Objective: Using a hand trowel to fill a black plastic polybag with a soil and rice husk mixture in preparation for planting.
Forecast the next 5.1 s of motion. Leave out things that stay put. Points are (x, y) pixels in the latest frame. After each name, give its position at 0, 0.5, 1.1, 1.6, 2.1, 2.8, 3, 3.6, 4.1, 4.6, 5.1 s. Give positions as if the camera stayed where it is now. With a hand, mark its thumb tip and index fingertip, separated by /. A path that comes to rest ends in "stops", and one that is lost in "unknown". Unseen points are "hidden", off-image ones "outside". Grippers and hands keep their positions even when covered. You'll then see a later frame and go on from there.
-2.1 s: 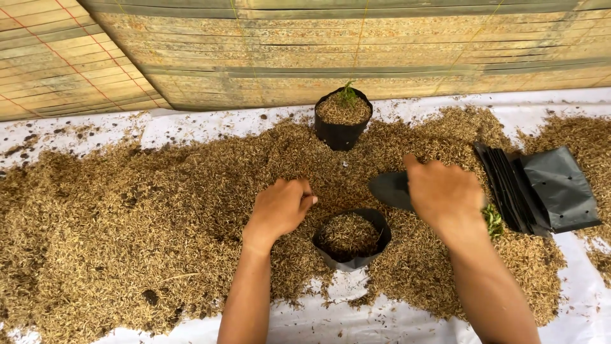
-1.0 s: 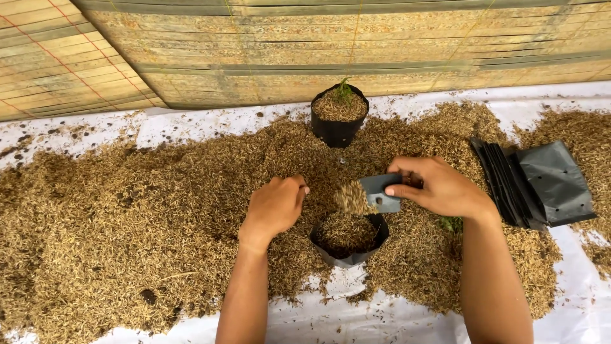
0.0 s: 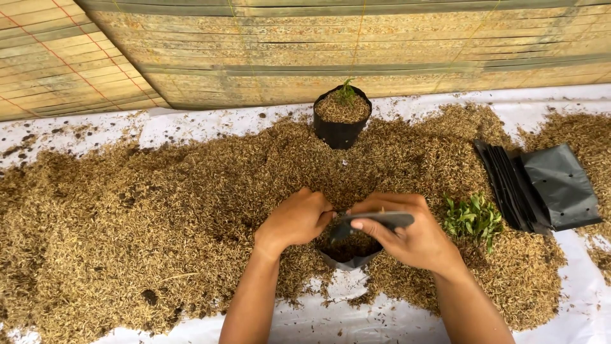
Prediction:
dark metal hand trowel: (372, 222) (358, 226) (374, 216) (371, 218) (369, 205) (384, 214) (387, 212) (352, 235) (362, 219) (376, 208) (395, 214)
left hand: (327, 219)/(322, 230) (332, 219)/(331, 224) (329, 217)/(333, 218) (332, 212)/(341, 212) (334, 215)/(345, 210) (358, 221)/(372, 219) (360, 219)/(371, 211) (335, 227)/(336, 227) (329, 225)/(333, 217) (347, 225)/(354, 214) (342, 252)/(352, 197)
right hand: (358, 221)/(350, 219) (344, 224)/(337, 221) (361, 214)/(361, 213) (354, 214)/(358, 217) (357, 206)/(361, 207) (368, 216)/(375, 217) (371, 215)/(380, 215) (338, 238)/(342, 239) (347, 220)/(354, 222) (361, 210)/(369, 216) (380, 218)/(386, 221)

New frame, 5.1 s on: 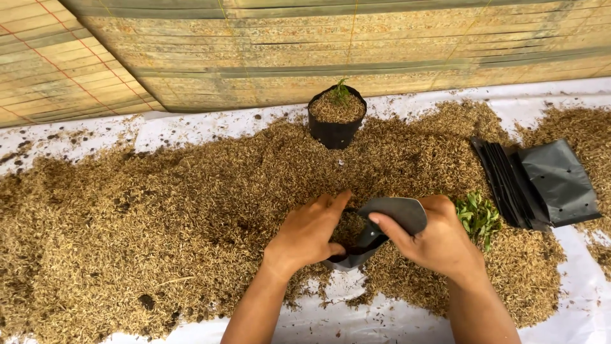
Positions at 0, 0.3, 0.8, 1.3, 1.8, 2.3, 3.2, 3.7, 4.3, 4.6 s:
dark metal hand trowel: (390, 215) (377, 230) (378, 214) (361, 208) (349, 220) (358, 181) (329, 175) (363, 174) (379, 235) (374, 233)
left hand: (337, 253)/(346, 198) (351, 267)/(346, 182) (323, 235)/(323, 214) (312, 227)/(319, 223) (311, 226)/(318, 220) (320, 225)/(322, 223) (293, 206)/(294, 203) (291, 204)/(295, 205) (301, 211)/(303, 207) (306, 214)/(308, 209)
right hand: (374, 219)/(380, 222) (363, 237)/(365, 226) (358, 215)/(368, 224) (347, 210)/(356, 219) (332, 223)/(343, 230) (346, 188)/(335, 188) (330, 175)/(328, 170) (369, 168)/(365, 169) (393, 229)/(380, 221) (381, 227)/(381, 229)

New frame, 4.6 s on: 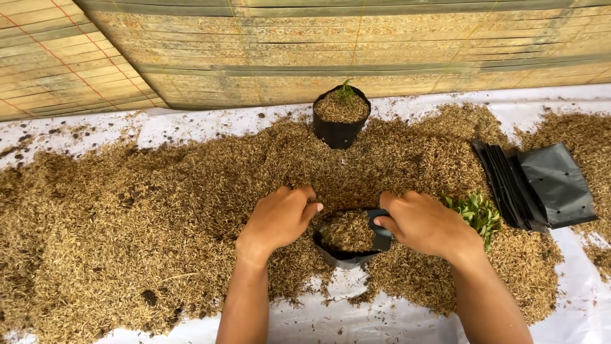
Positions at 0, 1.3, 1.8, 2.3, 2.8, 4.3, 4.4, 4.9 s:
dark metal hand trowel: (378, 229) (414, 198) (350, 184) (369, 181) (410, 163) (355, 227) (369, 225) (358, 228)
left hand: (312, 210)/(314, 206) (317, 210)/(314, 211) (301, 204)/(303, 208) (299, 205)/(302, 208) (335, 220)/(324, 216) (322, 220)/(325, 221) (319, 223)/(322, 223) (325, 218)/(331, 218)
right hand: (386, 224)/(385, 226) (431, 193)/(460, 189) (364, 179)/(368, 177) (382, 178)/(386, 181) (400, 180)/(388, 177) (345, 225)/(344, 226) (354, 221)/(352, 220) (346, 225)/(346, 226)

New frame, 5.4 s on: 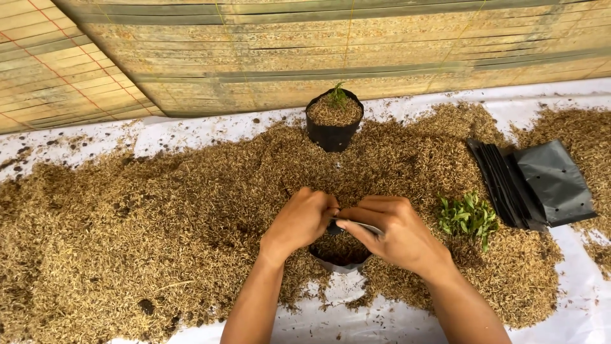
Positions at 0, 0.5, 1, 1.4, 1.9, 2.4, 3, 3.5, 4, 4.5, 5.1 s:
dark metal hand trowel: (353, 225) (356, 217) (374, 214) (385, 215) (376, 215) (362, 233) (360, 157) (324, 174) (360, 176) (381, 230) (379, 234)
left hand: (328, 215)/(335, 216) (337, 219)/(350, 218) (350, 217)/(364, 211) (350, 220)/(364, 212) (351, 219)/(362, 216) (335, 216)/(334, 228) (288, 207)/(297, 199) (283, 205)/(289, 202) (285, 206)/(290, 204) (288, 209)/(294, 206) (292, 212)/(297, 207)
right hand: (338, 222)/(341, 224) (341, 216)/(349, 220) (359, 210)/(367, 216) (368, 213)/(378, 222) (360, 216)/(368, 220) (347, 238)/(349, 231) (385, 156)/(386, 164) (323, 174)/(329, 173) (371, 173)/(374, 178) (395, 223)/(393, 226) (388, 225)/(396, 229)

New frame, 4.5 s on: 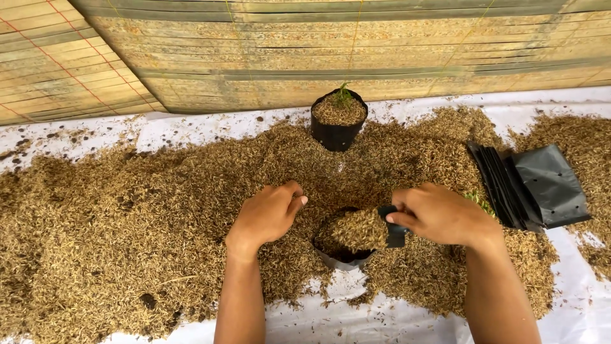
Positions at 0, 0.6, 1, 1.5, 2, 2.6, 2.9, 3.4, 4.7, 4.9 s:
dark metal hand trowel: (386, 226) (384, 230) (397, 227) (367, 182) (339, 181) (386, 209) (383, 227) (378, 184) (362, 221) (382, 223)
left hand: (295, 204)/(300, 202) (299, 207)/(302, 203) (306, 206)/(307, 203) (294, 204)/(299, 202) (290, 198)/(296, 201) (295, 200)/(297, 208) (298, 202)/(300, 210) (333, 218)/(322, 217) (322, 229)/(320, 221) (317, 229)/(317, 225)
right hand: (399, 220)/(397, 223) (394, 222)/(400, 226) (404, 225)/(427, 213) (385, 173)/(395, 173) (352, 179)/(356, 186) (396, 204)/(405, 209) (392, 221)/(421, 228) (390, 200)/(387, 194) (351, 219)/(345, 219) (369, 222)/(366, 221)

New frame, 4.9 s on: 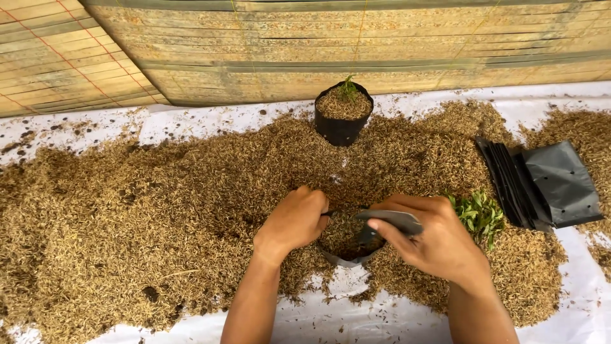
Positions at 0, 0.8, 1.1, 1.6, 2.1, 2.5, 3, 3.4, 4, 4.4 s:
dark metal hand trowel: (386, 223) (361, 224) (362, 224) (362, 215) (376, 210) (392, 208) (381, 200) (398, 201) (395, 217) (402, 209)
left hand: (319, 226)/(319, 222) (325, 222)/(319, 232) (324, 218)/(321, 227) (317, 223)/(328, 221) (335, 209)/(348, 202) (346, 210)/(361, 201) (356, 208)/(366, 206) (367, 214)/(376, 211) (370, 218)/(389, 211) (346, 223)/(362, 211)
right hand: (372, 221)/(369, 219) (352, 225)/(348, 214) (352, 227)/(349, 213) (350, 212)/(347, 214) (360, 203)/(364, 209) (373, 205)/(380, 214) (364, 200)/(373, 199) (381, 200)/(389, 203) (379, 215)/(386, 219) (387, 205)/(392, 215)

